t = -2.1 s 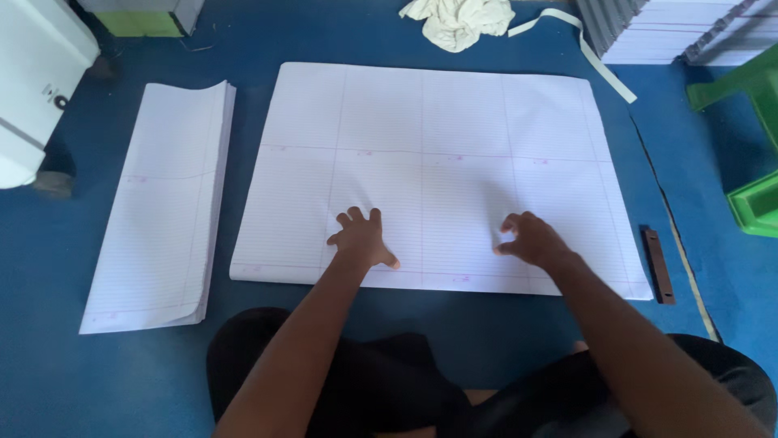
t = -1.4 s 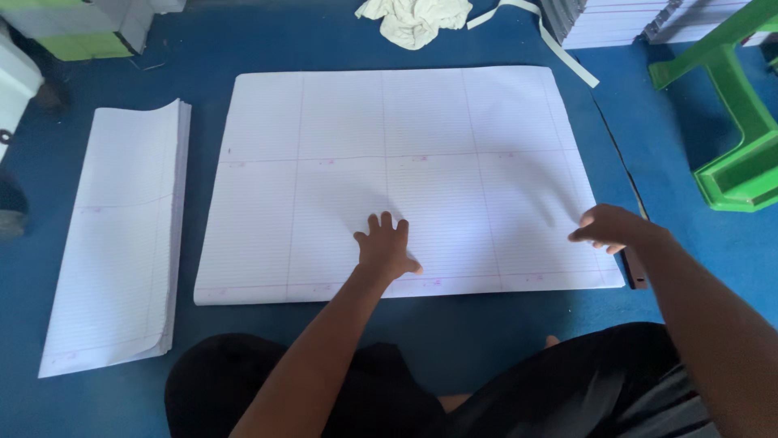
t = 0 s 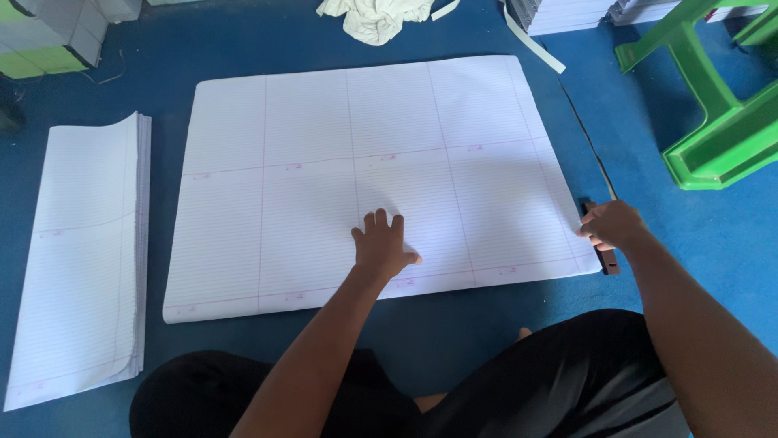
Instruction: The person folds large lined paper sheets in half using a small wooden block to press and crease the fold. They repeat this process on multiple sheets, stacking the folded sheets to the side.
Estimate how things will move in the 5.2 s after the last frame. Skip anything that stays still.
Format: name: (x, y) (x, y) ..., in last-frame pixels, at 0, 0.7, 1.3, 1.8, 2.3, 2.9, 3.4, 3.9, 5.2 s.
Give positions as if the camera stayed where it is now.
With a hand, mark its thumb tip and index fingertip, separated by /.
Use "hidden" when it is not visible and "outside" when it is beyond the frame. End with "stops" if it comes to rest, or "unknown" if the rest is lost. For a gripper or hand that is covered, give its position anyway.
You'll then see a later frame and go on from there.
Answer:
left hand: (419, 263)/(397, 219) (419, 261)/(397, 218) (490, 250)/(480, 240) (531, 211)/(531, 223) (515, 185)/(527, 196) (506, 143)/(509, 158) (560, 149)/(508, 145) (551, 154)/(508, 146) (556, 155)/(531, 153)
right hand: (580, 233)/(585, 224) (575, 223)/(579, 230) (592, 257)/(585, 271) (585, 258)/(598, 278) (584, 281)/(592, 279) (590, 282)/(594, 278) (583, 284)/(589, 278) stops

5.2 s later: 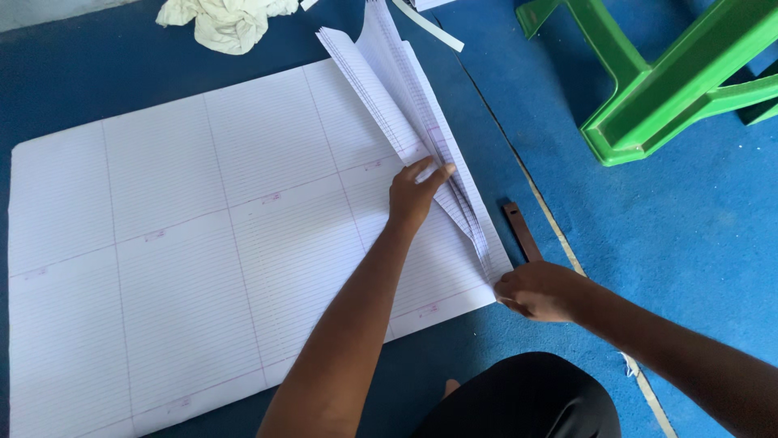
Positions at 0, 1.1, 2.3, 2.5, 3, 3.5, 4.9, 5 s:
left hand: (452, 169)/(430, 163) (447, 175)/(431, 160) (446, 175)/(439, 173) (440, 178)/(435, 182) (432, 176)/(428, 180) (441, 166)/(397, 145) (421, 240)/(423, 228) (422, 242)/(423, 230)
right hand: (504, 307)/(513, 298) (502, 307)/(510, 299) (502, 309)/(510, 301) (506, 308)/(512, 300) (480, 244)/(488, 234) (470, 182)/(481, 188) (484, 215)/(484, 195) (481, 215)/(484, 192)

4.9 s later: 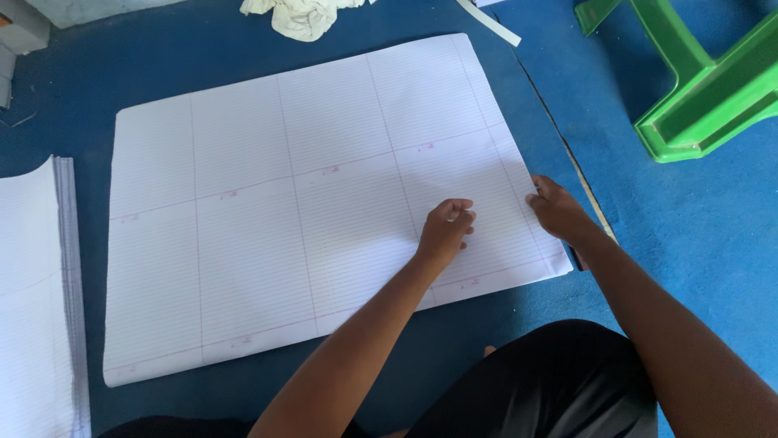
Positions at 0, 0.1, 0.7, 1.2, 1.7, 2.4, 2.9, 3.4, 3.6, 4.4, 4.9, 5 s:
bunch of large lined paper sheets: (316, 197) (316, 198) (318, 193) (316, 195) (310, 193) (305, 198) (305, 192) (303, 188) (305, 185) (376, 166) (342, 178) (336, 180)
left hand: (471, 213)/(471, 206) (472, 215)/(472, 207) (521, 298)/(515, 319) (389, 302)/(407, 297) (258, 326)/(273, 321) (88, 362)/(89, 362) (97, 304)/(104, 308) (92, 299)/(91, 299) (93, 300)/(96, 299) (174, 274)/(172, 274) (196, 270)/(201, 274) (197, 270)/(201, 275)
right hand: (532, 197)/(532, 181) (529, 196)/(532, 178) (530, 191)/(531, 174) (528, 182)/(523, 166) (525, 191)/(530, 172) (520, 197)/(529, 184) (513, 177)/(533, 179) (524, 176)/(533, 180) (529, 169)/(536, 174) (574, 129)/(581, 142) (473, 104)/(488, 117) (435, 115)/(451, 126)

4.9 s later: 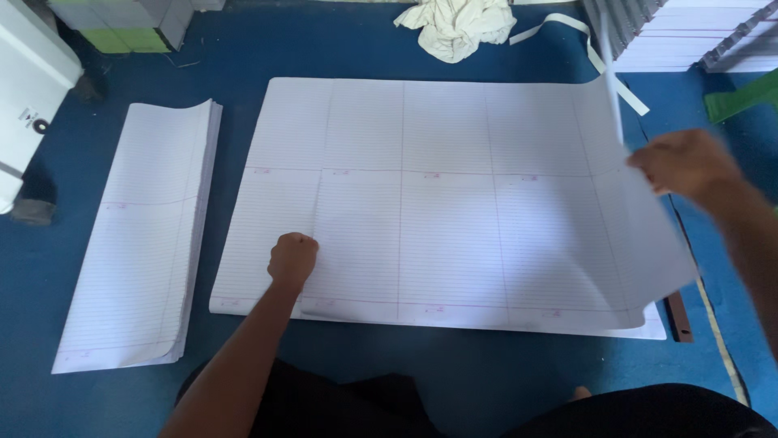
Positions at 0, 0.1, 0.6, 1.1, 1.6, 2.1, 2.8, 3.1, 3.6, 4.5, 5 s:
bunch of large lined paper sheets: (477, 195) (471, 195) (446, 197) (448, 198) (445, 198) (439, 197) (406, 197) stops
left hand: (313, 242)/(313, 247) (314, 243)/(313, 249) (314, 247)/(302, 243) (351, 233)/(344, 230) (377, 207)/(363, 223) (363, 218)/(355, 216) (329, 217)/(320, 217) (327, 216)/(319, 217) (324, 217)/(310, 217) (315, 219)/(308, 214) (317, 216)/(321, 209)
right hand: (631, 158)/(640, 174) (592, 159)/(601, 173) (475, 194)/(484, 202) (397, 217)/(406, 224) (368, 220)/(371, 223) (423, 202)/(428, 202) (479, 206)/(499, 183) (487, 202)/(497, 184) (494, 199)/(505, 182) (486, 204)/(499, 181) (480, 213)/(498, 184)

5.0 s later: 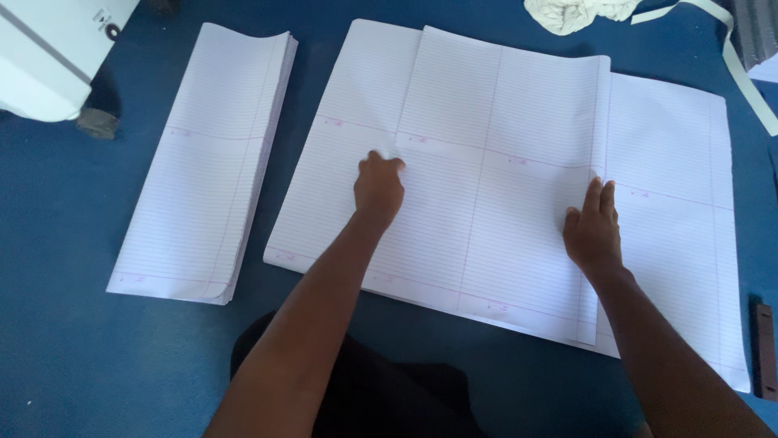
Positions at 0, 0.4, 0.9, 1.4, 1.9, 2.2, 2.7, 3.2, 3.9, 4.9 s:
small dark brown wooden block: (763, 350) (763, 350) (763, 350) (763, 350) (771, 359) outside (723, 234) (632, 258) (636, 237) (631, 157)
left hand: (392, 176)/(397, 169) (439, 207)/(415, 190) (435, 198)/(451, 168) (434, 200)/(460, 171) (436, 201)/(462, 168) (438, 200)/(462, 169) (439, 201)/(463, 169) (439, 203)/(463, 170) (443, 200)/(461, 174) (443, 195)/(461, 172)
right hand: (572, 209)/(601, 181) (576, 205)/(591, 180) (682, 249)/(695, 237) (743, 325)/(767, 310) (735, 356)/(755, 352) (760, 308)/outside (683, 244)/(683, 218) (608, 268)/(582, 251) (620, 249)/(594, 239) (618, 179)/(603, 168)

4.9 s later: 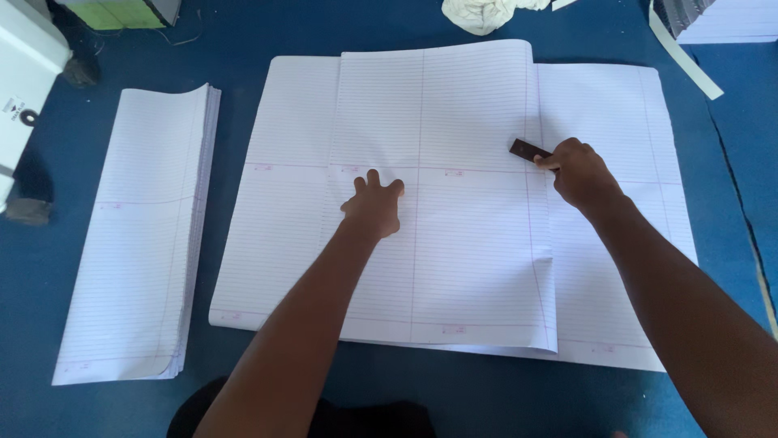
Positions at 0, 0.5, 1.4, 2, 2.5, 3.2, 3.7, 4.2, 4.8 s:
small dark brown wooden block: (542, 158) (538, 135) (534, 86) (538, 69) (541, 106) (544, 179) (548, 221) (554, 271) (558, 325)
right hand: (554, 173)/(539, 163) (546, 149)/(534, 142) (542, 106)/(527, 90) (543, 90)/(533, 74) (552, 121)/(543, 105) (561, 192)/(543, 171) (566, 232)/(544, 211) (579, 280)/(547, 259) (582, 334)/(550, 317)

